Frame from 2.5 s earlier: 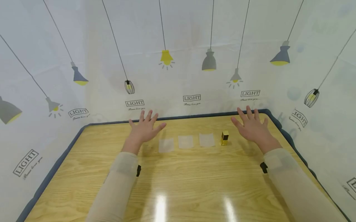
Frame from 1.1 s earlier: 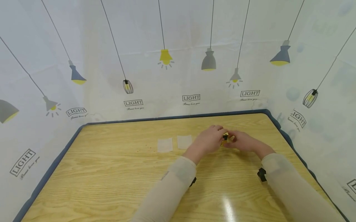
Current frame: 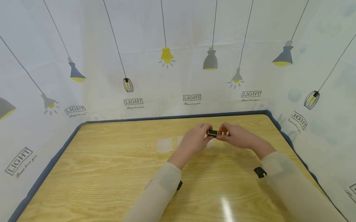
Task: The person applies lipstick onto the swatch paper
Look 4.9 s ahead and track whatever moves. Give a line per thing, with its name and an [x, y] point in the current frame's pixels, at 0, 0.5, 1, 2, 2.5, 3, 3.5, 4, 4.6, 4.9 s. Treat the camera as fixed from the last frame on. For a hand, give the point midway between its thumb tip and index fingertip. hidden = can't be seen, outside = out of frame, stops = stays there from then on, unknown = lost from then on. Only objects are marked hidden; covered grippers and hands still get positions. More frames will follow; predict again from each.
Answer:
gold lipstick tube: [224, 133] [208, 137] [197, 145] [196, 147] [197, 144] [196, 143] [197, 142] [198, 142] [199, 143] [199, 140]
gold square lipstick cap: [212, 133] [193, 139] [182, 145] [182, 146] [180, 144] [161, 141] [133, 150] [124, 159] [127, 161] [126, 162]
left hand: [211, 133] [197, 137] [190, 145] [190, 147] [188, 143] [169, 142] [140, 149] [130, 158] [132, 157] [133, 145]
right hand: [216, 135] [201, 140] [190, 148] [189, 150] [190, 147] [193, 146] [194, 145] stops

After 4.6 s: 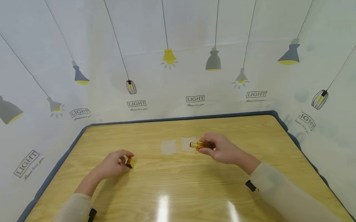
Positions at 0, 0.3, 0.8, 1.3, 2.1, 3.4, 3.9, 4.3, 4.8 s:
gold lipstick tube: [202, 145] [202, 142] [198, 138] [195, 136] stops
left hand: [135, 159] [136, 147] [177, 137] [196, 128] [197, 127] [196, 126] [197, 127] stops
right hand: [199, 148] [198, 145] [197, 141] [193, 137] [192, 135] [193, 132] [194, 136] [194, 138] [196, 135]

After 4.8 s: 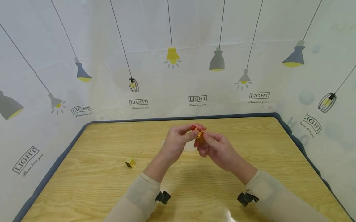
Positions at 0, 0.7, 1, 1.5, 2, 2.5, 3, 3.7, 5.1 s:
gold lipstick tube: [200, 135] [217, 130] [219, 126] [216, 132] [213, 137] [211, 138] [209, 139] [215, 134] [217, 126]
left hand: [202, 129] [205, 133] [204, 138] [207, 141] [205, 144] [204, 144] [204, 145] [204, 143] [199, 135]
right hand: [200, 135] [217, 122] [220, 120] [216, 127] [212, 132] [210, 131] [208, 133] [214, 128] [218, 120]

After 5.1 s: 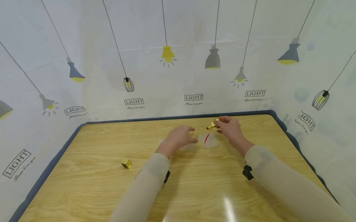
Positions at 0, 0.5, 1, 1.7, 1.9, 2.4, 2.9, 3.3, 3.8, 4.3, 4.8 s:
gold lipstick tube: [214, 125] [202, 128] [191, 134] [185, 139] [184, 139] [184, 137] [191, 135] [191, 134] [194, 129] [188, 126] [178, 129]
left hand: [195, 134] [184, 139] stops
right hand: [214, 119] [202, 122] [189, 129] [182, 134] [181, 135] [182, 132] [189, 130] [188, 128] [191, 124] [186, 123] [177, 126]

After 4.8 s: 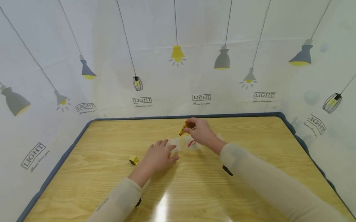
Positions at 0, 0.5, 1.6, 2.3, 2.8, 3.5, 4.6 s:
gold lipstick tube: [186, 128] [178, 134] [177, 135] [173, 139] [176, 136] [173, 139] [183, 131]
right hand: [184, 126] [177, 131] [175, 132] [171, 136] [174, 131] [173, 135] [183, 127]

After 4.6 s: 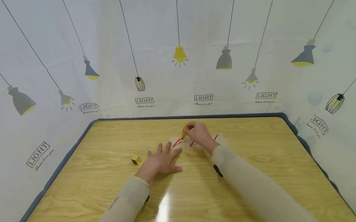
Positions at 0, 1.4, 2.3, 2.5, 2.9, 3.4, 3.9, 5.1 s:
gold lipstick tube: [185, 131] [227, 127] [229, 128] [227, 128] [214, 128] [204, 127] [200, 132] [205, 132]
left hand: [183, 156] [151, 142] [156, 145] [175, 138] [201, 127] [205, 123] [201, 129] [202, 127]
right hand: [185, 127] [230, 123] [232, 125] [230, 125] [217, 127] [210, 124] [206, 128] [207, 129]

